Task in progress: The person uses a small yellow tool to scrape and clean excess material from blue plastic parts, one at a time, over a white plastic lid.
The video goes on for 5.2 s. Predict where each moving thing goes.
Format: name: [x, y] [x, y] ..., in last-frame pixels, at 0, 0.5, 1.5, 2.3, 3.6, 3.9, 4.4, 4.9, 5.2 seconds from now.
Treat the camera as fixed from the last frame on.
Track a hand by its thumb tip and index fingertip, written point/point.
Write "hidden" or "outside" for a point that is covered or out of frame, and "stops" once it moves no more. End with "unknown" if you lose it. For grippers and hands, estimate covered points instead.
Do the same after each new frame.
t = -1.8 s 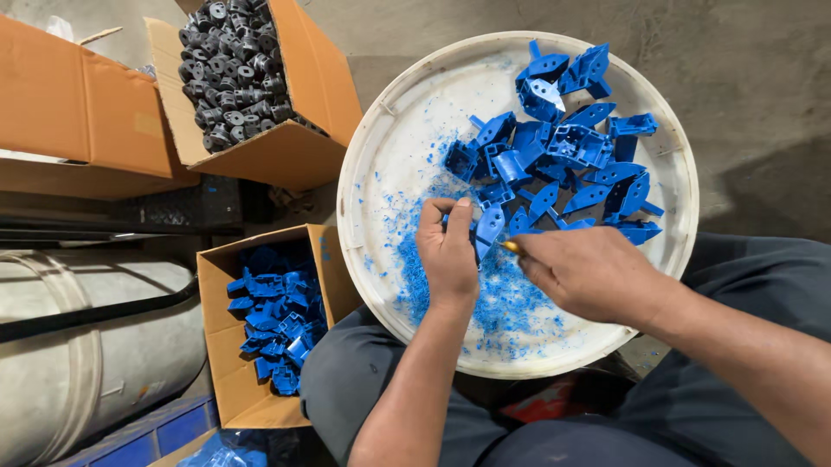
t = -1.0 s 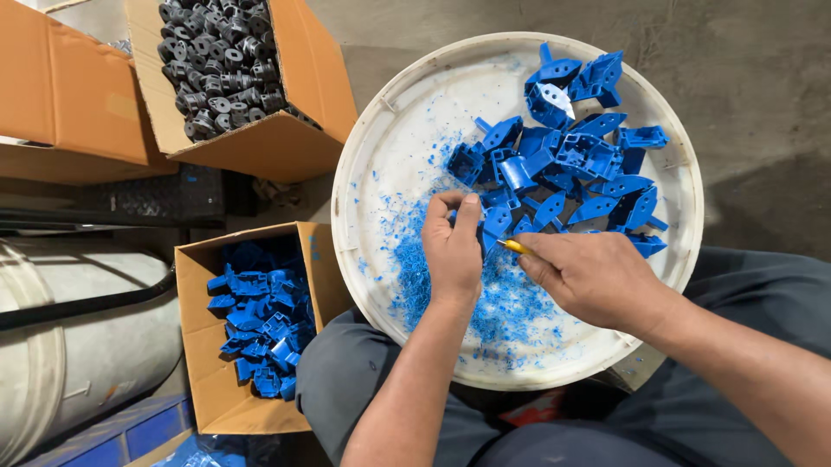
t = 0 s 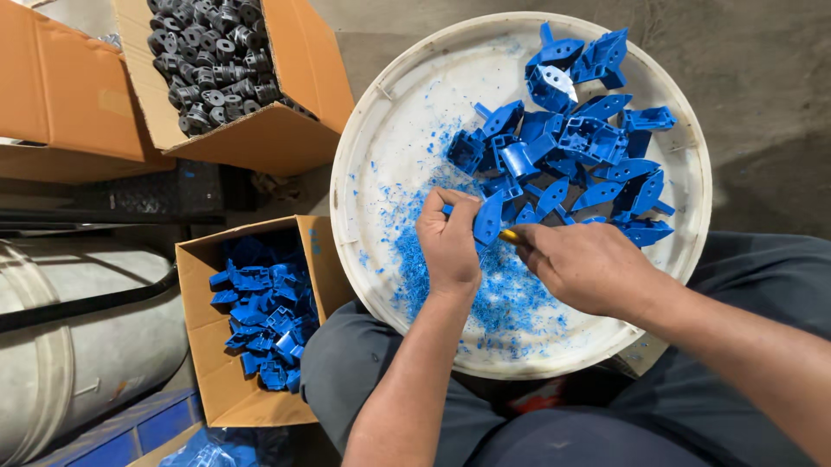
blue plastic housing part: [487, 219] [486, 227] [484, 224] [475, 212] [480, 249] [490, 248] [493, 245] [497, 226] [495, 222]
small yellow knife: [510, 236] [509, 245] [514, 243] [533, 234] [520, 255] [519, 258] [517, 255] [523, 239] [523, 233]
left hand: [472, 200]/[470, 208] [471, 206]/[465, 214] [466, 203]/[464, 213] [460, 208]/[454, 216] [519, 291]/[498, 225] [521, 288]/[507, 226] [522, 287]/[512, 228] [534, 259]/[514, 214] [532, 251]/[515, 206]
right hand: [522, 252]/[517, 238] [520, 269]/[519, 258] [526, 262]/[527, 250] [542, 256]/[559, 250] [534, 263]/[526, 246] [532, 268]/[530, 244] [532, 267]/[537, 244] [538, 254]/[538, 224] [534, 247]/[536, 228]

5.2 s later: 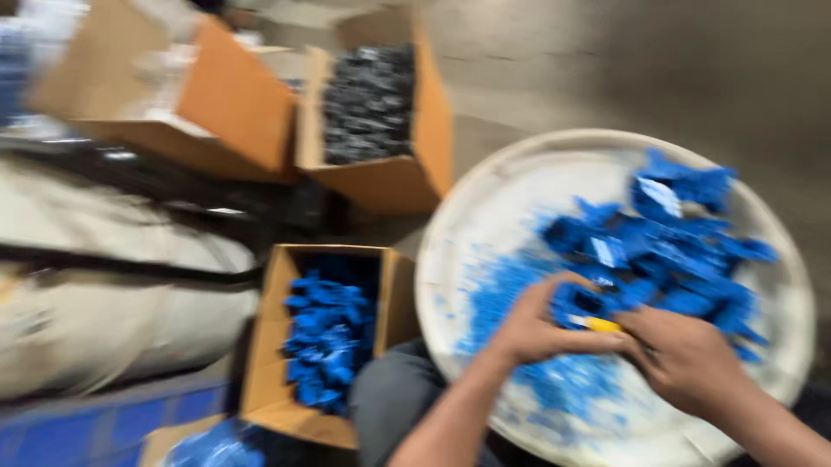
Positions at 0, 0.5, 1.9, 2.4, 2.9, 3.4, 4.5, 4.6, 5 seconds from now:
blue plastic housing part: [578, 305] [577, 322] [573, 316] [573, 311] [573, 316] [573, 316] [572, 313] [575, 314] [580, 318]
left hand: [611, 342]/[599, 296] [610, 373]/[599, 313] [625, 345]/[587, 304] [623, 341]/[585, 298] [617, 354]/[588, 297] [614, 354]/[593, 299] [613, 340]/[583, 293] [608, 338]/[584, 294] [599, 337]/[583, 293]
right hand: [609, 341]/[614, 323] [610, 354]/[616, 330] [611, 346]/[609, 323] [613, 331]/[607, 324] [623, 339]/[619, 328] [619, 342]/[617, 329] [616, 328]/[609, 321] [621, 324]/[619, 327] [623, 328]/[633, 338]

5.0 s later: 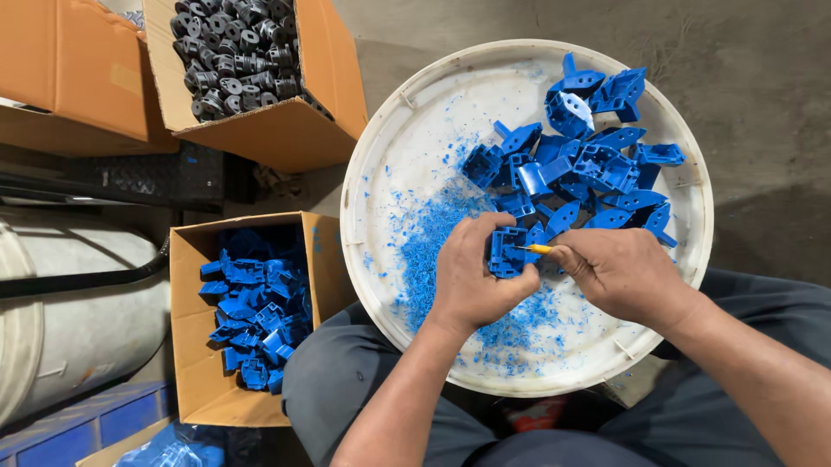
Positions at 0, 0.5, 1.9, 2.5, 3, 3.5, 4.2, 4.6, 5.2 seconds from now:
left hand: [529, 268]/[510, 225] [533, 270]/[515, 229] [560, 269]/[517, 230] [558, 267]/[521, 235] [551, 265]/[519, 230] stops
right hand: [551, 253]/[561, 260] [554, 254]/[559, 259] [549, 248]/[547, 256] [548, 258]/[546, 261] [543, 252]/[546, 267] [544, 262]/[545, 256] [549, 251]/[551, 242] stops

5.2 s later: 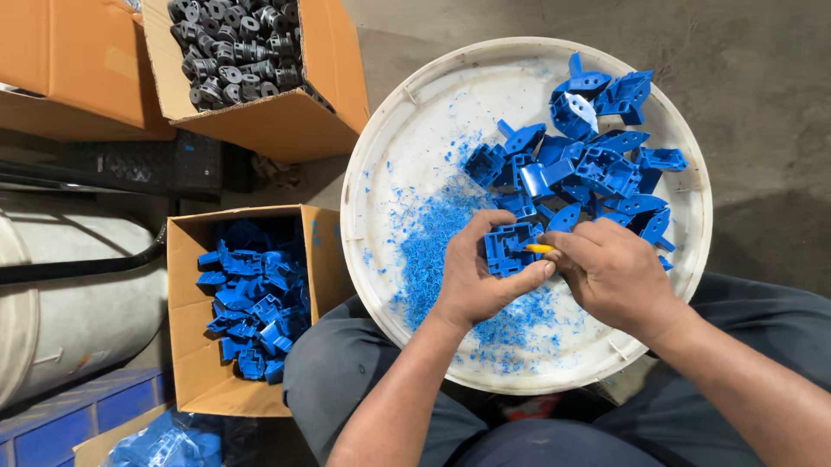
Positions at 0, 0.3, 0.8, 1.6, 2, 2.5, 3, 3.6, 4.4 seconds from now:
small yellow knife: [539, 248] [540, 255] [534, 264] [534, 266] [535, 268] [534, 266] [529, 260] [532, 269] [543, 257]
left hand: [547, 272]/[521, 227] [543, 276]/[521, 231] [532, 286]/[525, 239] [533, 292]/[528, 241] [537, 295]/[533, 244] [540, 286]/[530, 239] [540, 288]/[526, 241] [535, 298]/[527, 245] [538, 287]/[515, 230]
right hand: [549, 257]/[546, 241] [548, 262]/[552, 263] [544, 273]/[545, 263] [545, 279]/[548, 253] [548, 283]/[550, 254] [545, 280]/[543, 252] [541, 276]/[541, 250] [542, 279]/[549, 273] [553, 264]/[557, 268]

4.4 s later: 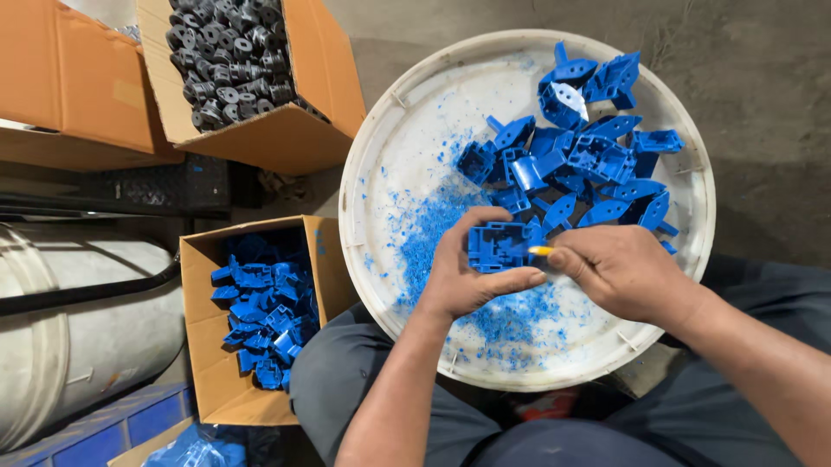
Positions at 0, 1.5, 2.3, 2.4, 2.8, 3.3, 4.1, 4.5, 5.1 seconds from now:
left hand: [537, 281]/[512, 224] [563, 276]/[511, 225] [560, 277]/[514, 228] [558, 275]/[513, 228] [552, 274]/[518, 229] [544, 268]/[508, 219] [537, 269]/[514, 224] stops

